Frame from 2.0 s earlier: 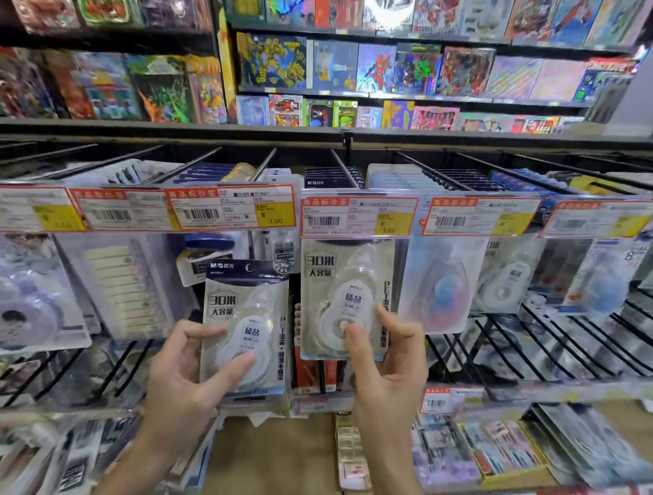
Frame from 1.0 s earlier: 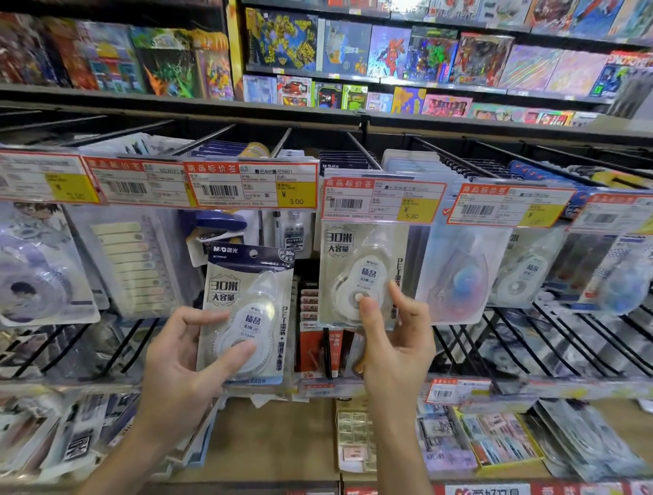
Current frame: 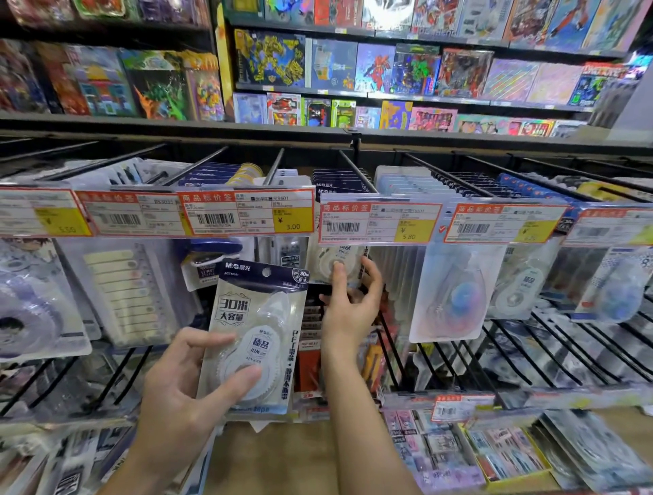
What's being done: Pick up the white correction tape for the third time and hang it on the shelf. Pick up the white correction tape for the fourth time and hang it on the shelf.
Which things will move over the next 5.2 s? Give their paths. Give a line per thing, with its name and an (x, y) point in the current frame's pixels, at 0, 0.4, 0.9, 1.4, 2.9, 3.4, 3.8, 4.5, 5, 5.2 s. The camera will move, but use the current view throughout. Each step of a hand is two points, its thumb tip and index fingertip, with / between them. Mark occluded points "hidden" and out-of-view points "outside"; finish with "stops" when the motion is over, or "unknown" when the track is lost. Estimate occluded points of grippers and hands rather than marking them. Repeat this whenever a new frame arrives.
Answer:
white correction tape pack: (253, 339) (248, 340) (288, 331) (322, 302) (340, 259) (339, 254) (347, 250) hidden hidden hidden
left hand: (262, 378)/(237, 345) (251, 380)/(225, 347) (296, 369)/(268, 338) (327, 331)/(305, 296) (346, 269)/(331, 247) (343, 258)/(330, 243) (356, 335)/(336, 280) outside outside outside
right hand: (340, 262)/(359, 255) (340, 251)/(357, 244) (327, 332)/(332, 321) (366, 358)/(386, 354) (363, 369)/(381, 378) (362, 371)/(385, 371) (410, 412)/(422, 385) outside outside outside

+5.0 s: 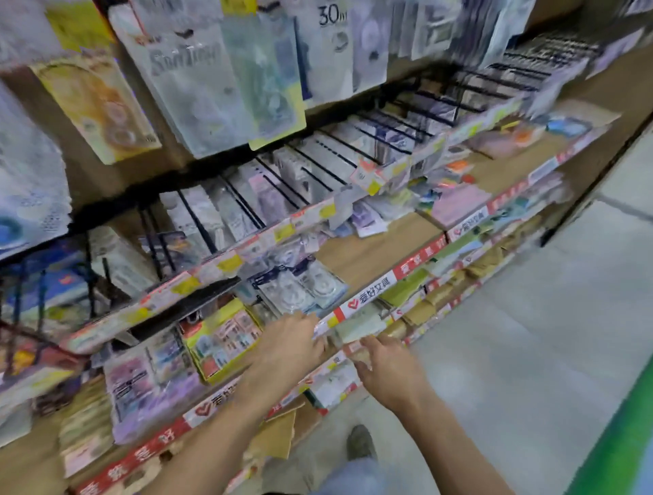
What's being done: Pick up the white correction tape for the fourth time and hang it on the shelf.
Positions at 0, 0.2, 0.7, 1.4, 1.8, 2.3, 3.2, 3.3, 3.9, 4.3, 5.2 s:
white correction tape pack: (318, 282) (318, 282) (318, 275) (350, 267) (387, 242) (403, 233) (403, 237) (401, 241) (336, 333) outside outside
white correction tape pack: (284, 293) (284, 293) (284, 293) (284, 293) (284, 293) (307, 280) (364, 252) (366, 252) (304, 375) outside outside
left hand: (324, 333)/(314, 323) (323, 308)/(317, 303) (314, 306)/(310, 299) (346, 304)/(333, 302) (342, 276)/(315, 276) (357, 273)/(336, 275) (383, 253)/(359, 249) (386, 258)/(363, 250) (318, 380)/(304, 382) outside outside
right hand: (356, 356)/(360, 338) (347, 318)/(352, 306) (323, 279)/(328, 265) (352, 268)/(350, 254) (396, 244)/(392, 229) (412, 235)/(407, 219) (412, 238)/(406, 225) (409, 241)/(403, 228) (348, 344)/(353, 330) outside outside

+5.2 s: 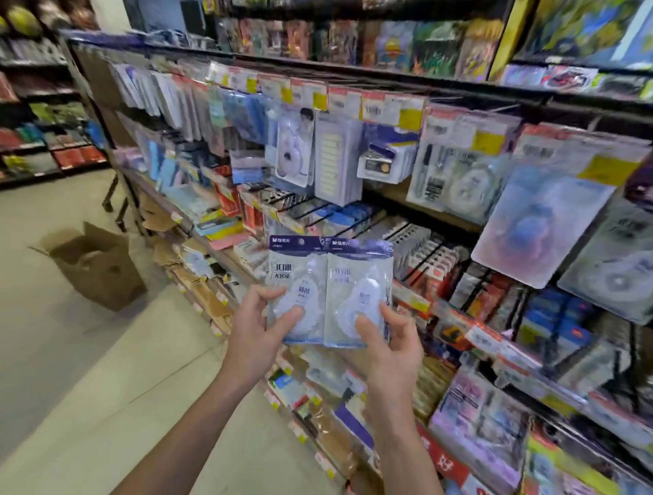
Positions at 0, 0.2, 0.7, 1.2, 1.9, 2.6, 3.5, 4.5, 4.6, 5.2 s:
white correction tape pack: (358, 293) (385, 255) (434, 218) (439, 192) (444, 189) (455, 184) (464, 186) hidden hidden hidden
white correction tape pack: (297, 290) (325, 251) (365, 226) (381, 207) (391, 204) (377, 205) (385, 203) (439, 178) (439, 182) (429, 188)
left hand: (302, 305)/(284, 293) (328, 265)/(313, 253) (362, 238)/(356, 224) (376, 214)/(371, 204) (382, 212)/(382, 200) (371, 214)/(367, 199) (376, 213)/(372, 198) (432, 194)/(427, 170) (432, 199)/(428, 175) (425, 207)/(422, 184)
right hand: (362, 316)/(375, 313) (381, 276)/(397, 272) (428, 244)/(443, 246) (429, 222)/(440, 221) (440, 213)/(455, 210) (449, 198)/(465, 199) (442, 226)/(465, 218) (426, 269)/(448, 294) stops

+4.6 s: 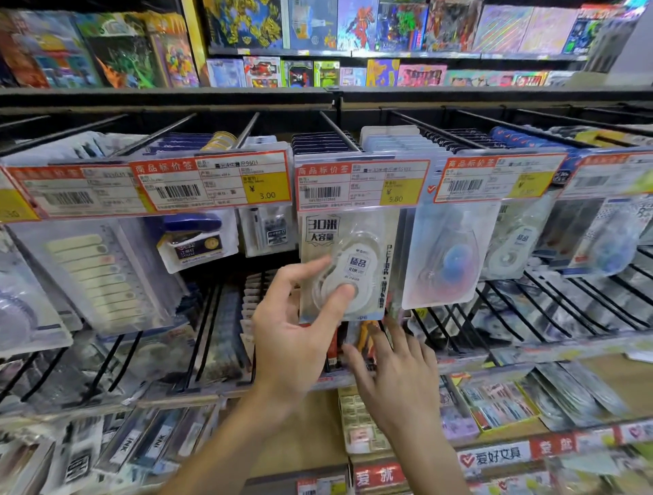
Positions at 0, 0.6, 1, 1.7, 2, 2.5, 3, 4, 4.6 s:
white correction tape pack: (347, 259) (337, 276) (325, 269) (332, 253) (334, 253) (331, 266) (334, 268) (333, 232) (358, 240)
left hand: (347, 284)/(329, 257) (346, 300)/(325, 272) (341, 289)/(318, 259) (346, 277)/(326, 243) (349, 273)/(328, 242) (339, 293)/(320, 260) (345, 287)/(325, 256) (329, 239)/(311, 231) (515, 451)/(488, 401)
right hand: (351, 338)/(373, 338) (350, 340)/(374, 341) (352, 339)/(375, 336) (352, 339)/(373, 339) (353, 340)/(373, 344) (354, 338)/(373, 344) (355, 337)/(375, 344) (354, 340)/(375, 342) (539, 482)/(524, 438)

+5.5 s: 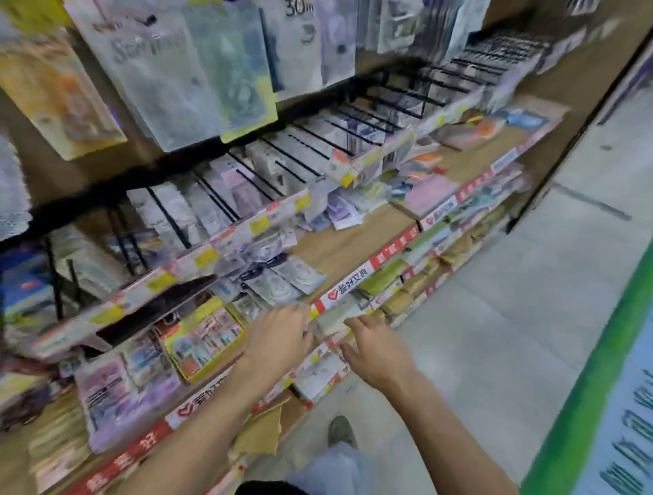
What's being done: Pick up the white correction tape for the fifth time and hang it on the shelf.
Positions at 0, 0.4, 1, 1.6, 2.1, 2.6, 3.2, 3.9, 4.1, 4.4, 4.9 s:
white correction tape pack: (299, 274) (299, 274) (299, 274) (303, 275) (310, 269) (322, 265) (346, 252) (338, 261) (322, 277) (305, 319) outside
white correction tape pack: (269, 286) (269, 286) (269, 286) (269, 286) (269, 286) (284, 289) (279, 292) (277, 290) (274, 304) (262, 362) outside
left hand: (311, 323)/(308, 308) (306, 281)/(301, 278) (292, 288)/(285, 286) (299, 294)/(286, 292) (307, 287)/(293, 284) (299, 285)/(284, 284) (295, 280)/(277, 284) (292, 280)/(277, 276) (292, 298)/(281, 297) (285, 356)/(268, 361) outside
right hand: (344, 339)/(346, 320) (333, 294)/(335, 286) (305, 264)/(310, 263) (311, 277)/(318, 264) (319, 269)/(319, 258) (326, 267)/(324, 251) (353, 249)/(351, 240) (350, 261)/(349, 250) (336, 277)/(336, 270) (322, 322)/(325, 308) outside

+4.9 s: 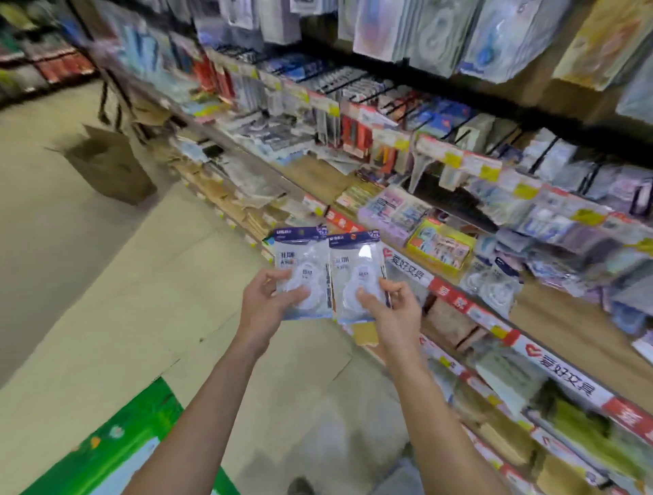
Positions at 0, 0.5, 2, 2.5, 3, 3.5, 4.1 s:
white correction tape pack: (358, 277) (257, 187) (312, 29) (327, 11) outside outside outside
white correction tape pack: (303, 272) (200, 194) (288, 42) (309, 19) (316, 22) (317, 27) (304, 34)
left hand: (309, 289)/(290, 284) (199, 212)/(174, 200) (272, 42)/(270, 32) (293, 24)/(289, 13) (301, 26)/(299, 16) (300, 38)/(299, 23) (286, 40)/(284, 27)
right hand: (359, 292)/(375, 292) (258, 206)/(278, 204) (300, 43)/(313, 55) (316, 27)/(327, 33) (316, 11)/(330, 21) outside/(333, 4) outside/(326, 3)

